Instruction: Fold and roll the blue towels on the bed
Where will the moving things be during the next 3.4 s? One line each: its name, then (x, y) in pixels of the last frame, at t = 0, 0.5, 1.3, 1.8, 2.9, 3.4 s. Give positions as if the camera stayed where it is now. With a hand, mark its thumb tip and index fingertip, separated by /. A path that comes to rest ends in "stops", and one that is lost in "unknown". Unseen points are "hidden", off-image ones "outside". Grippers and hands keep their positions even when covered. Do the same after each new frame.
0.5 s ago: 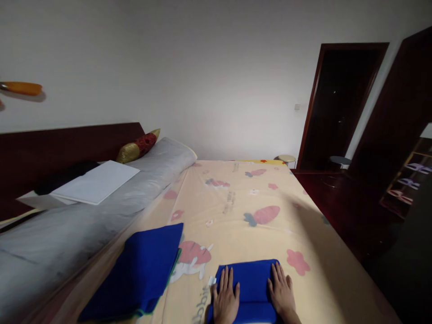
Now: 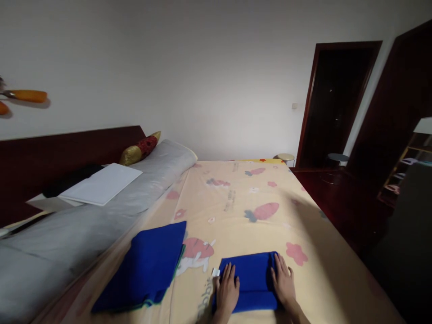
left hand: (233, 279)/(235, 265) (224, 323)/(230, 298) (233, 284)/(230, 271) (222, 287)/(222, 273) (238, 297)/(242, 278) (227, 302)/(225, 277)
right hand: (272, 269)/(274, 256) (282, 314)/(275, 295) (260, 275)/(264, 265) (274, 280)/(271, 267) (267, 292)/(261, 273) (272, 296)/(266, 273)

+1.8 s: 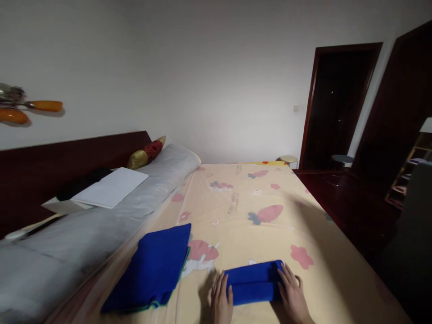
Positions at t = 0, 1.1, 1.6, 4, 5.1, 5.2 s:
blue towel: (253, 283) (255, 290) (252, 288) (265, 300) (340, 219) (337, 237)
left hand: (227, 287)/(227, 273) (243, 298)/(247, 278) (232, 303)/(230, 277) unknown
right hand: (279, 281)/(276, 268) (271, 293)/(265, 274) (277, 297)/(271, 274) (256, 306)/(261, 287) (345, 217)/(351, 213) (349, 249)/(348, 243)

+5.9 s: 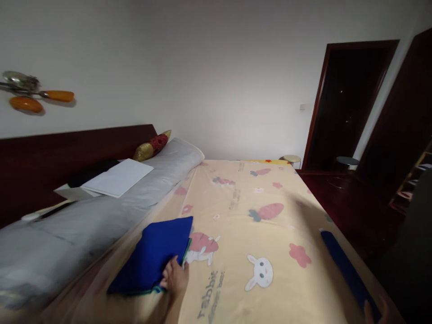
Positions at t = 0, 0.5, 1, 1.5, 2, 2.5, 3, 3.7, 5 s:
blue towel: (344, 257) (350, 273) (363, 279) stops
blue towel: (155, 254) (156, 250) (198, 248) (282, 317) (263, 322) (274, 322) (273, 322) (271, 316) (262, 296)
left hand: (184, 262)/(179, 257) (164, 260)/(164, 262) (197, 227)/(195, 226) (263, 288)/(257, 286) (270, 298)/(265, 296) (271, 297)/(267, 295) (277, 299)/(266, 295) outside/(238, 309) (195, 257)/(195, 260)

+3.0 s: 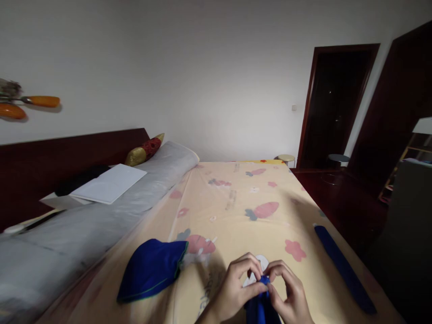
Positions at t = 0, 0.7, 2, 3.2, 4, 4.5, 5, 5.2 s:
blue towel: (261, 304) (265, 305) (257, 287) (251, 250) (250, 260) (250, 266) stops
left hand: (269, 288)/(259, 286) outside/(235, 304) (191, 258)/(192, 261) (179, 282)/(186, 280) unknown
right hand: (270, 282)/(271, 285) (294, 314)/(284, 288) (328, 270)/(332, 269) (323, 270)/(318, 266) unknown

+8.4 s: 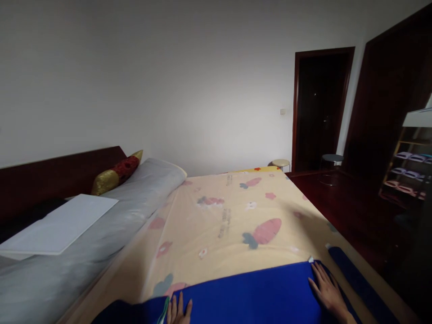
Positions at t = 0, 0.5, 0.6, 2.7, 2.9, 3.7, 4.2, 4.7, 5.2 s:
blue towel: (253, 298) (253, 298) (253, 298) (259, 317) (259, 312) outside (247, 286) (243, 241) outside
left hand: (191, 307)/(186, 298) outside/(249, 321) outside (250, 270)/(250, 271) (253, 268)/(249, 269) (224, 234)/(222, 236) (189, 233)/(185, 233) (187, 231)/(184, 228) outside
right hand: (309, 279)/(311, 264) outside/(269, 320) outside/(290, 318) unknown

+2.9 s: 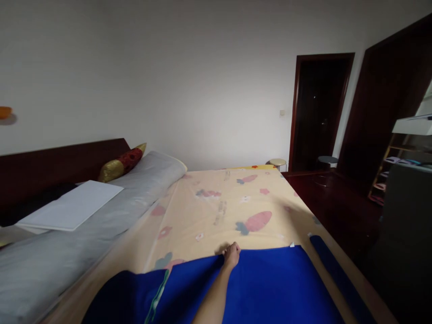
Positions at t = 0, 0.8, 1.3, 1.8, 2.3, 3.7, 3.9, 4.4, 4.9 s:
blue towel: (246, 287) (242, 303) (229, 265) (230, 226) (244, 296) stops
left hand: (242, 249)/(239, 251) (217, 216)/(216, 219) (189, 209)/(186, 211) (187, 209)/(185, 208) outside (243, 323)/(242, 301) outside/(226, 307) (242, 323)/(242, 300) outside/(228, 306)

